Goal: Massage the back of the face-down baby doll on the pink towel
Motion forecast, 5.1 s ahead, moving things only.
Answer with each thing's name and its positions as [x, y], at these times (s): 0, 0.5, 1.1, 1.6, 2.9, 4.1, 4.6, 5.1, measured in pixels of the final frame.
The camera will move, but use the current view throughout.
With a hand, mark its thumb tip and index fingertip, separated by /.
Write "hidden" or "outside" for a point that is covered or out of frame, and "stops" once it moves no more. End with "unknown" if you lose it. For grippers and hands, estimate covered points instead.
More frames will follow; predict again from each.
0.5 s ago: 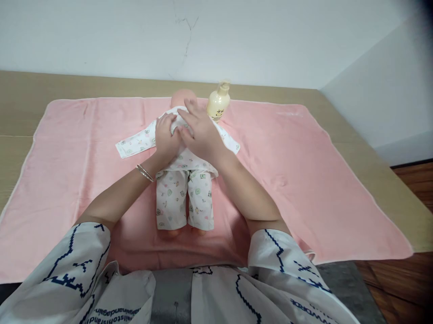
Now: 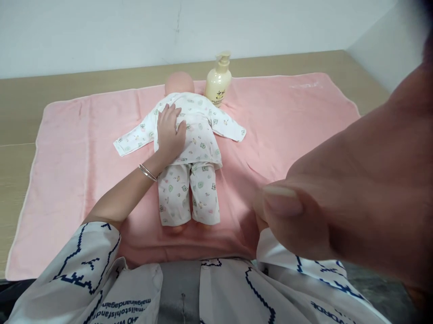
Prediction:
left hand: [184, 121]/[182, 111] [181, 118]/[179, 111] [182, 120]/[180, 114] [179, 121]/[180, 115] [177, 121]/[179, 118] [179, 120]/[174, 109] [178, 121]/[170, 108] [178, 121]/[178, 113]

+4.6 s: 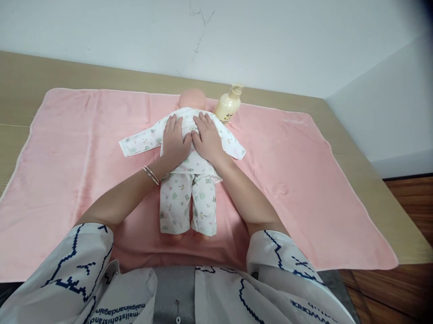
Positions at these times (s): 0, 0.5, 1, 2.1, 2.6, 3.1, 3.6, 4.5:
left hand: [190, 131]/[184, 118] [191, 132]/[190, 124] [190, 131]/[191, 124] [189, 134]/[193, 124] [186, 132]/[190, 122] [188, 129]/[187, 119] [186, 127]/[187, 119] [194, 133]/[190, 122]
right hand: [192, 131]/[191, 118] [193, 132]/[197, 119] [193, 133]/[194, 119] [191, 132]/[191, 116] [192, 131]/[192, 115] [206, 120]/[200, 111] [192, 124]/[188, 112] [205, 121]/[194, 106]

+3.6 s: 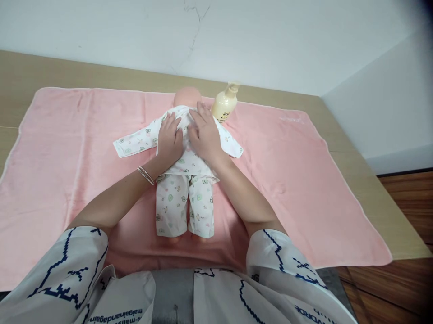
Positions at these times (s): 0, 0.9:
left hand: [182, 127]/[183, 119] [190, 133]/[186, 122]
right hand: [188, 124]/[184, 111] [201, 121]/[189, 105]

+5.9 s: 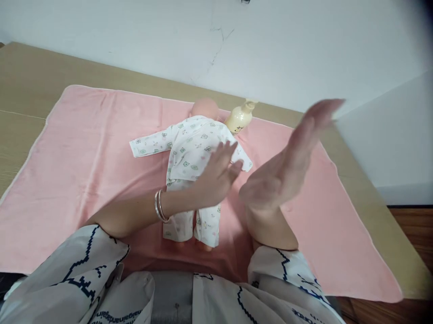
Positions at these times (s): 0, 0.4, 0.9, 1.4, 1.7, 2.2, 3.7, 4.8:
left hand: [235, 152]/[235, 135] [195, 126]/[196, 123] [192, 129]/[196, 125] [191, 130]/[196, 126] [192, 131]/[198, 127] [192, 134]/[198, 128] [199, 137]/[201, 130] [196, 137]/[201, 131]
right hand: [261, 164]/[299, 107] [203, 137]/[195, 129] [200, 140]/[195, 129] [199, 142]/[197, 129] [207, 134]/[207, 123] [206, 134]/[208, 123] [206, 138]/[207, 127] [204, 142]/[205, 129]

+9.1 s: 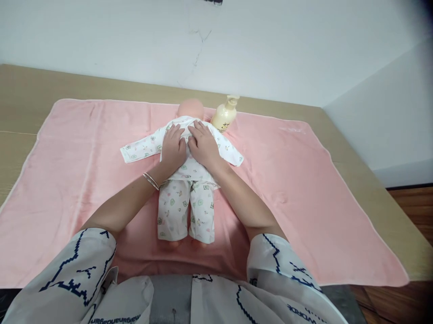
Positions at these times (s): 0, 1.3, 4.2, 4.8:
left hand: [183, 138]/[186, 131] [192, 115]/[204, 103] [179, 112]/[191, 130] [179, 125]/[184, 126]
right hand: [192, 138]/[188, 127] [213, 112]/[217, 94] [175, 150]/[169, 123] [188, 137]/[193, 124]

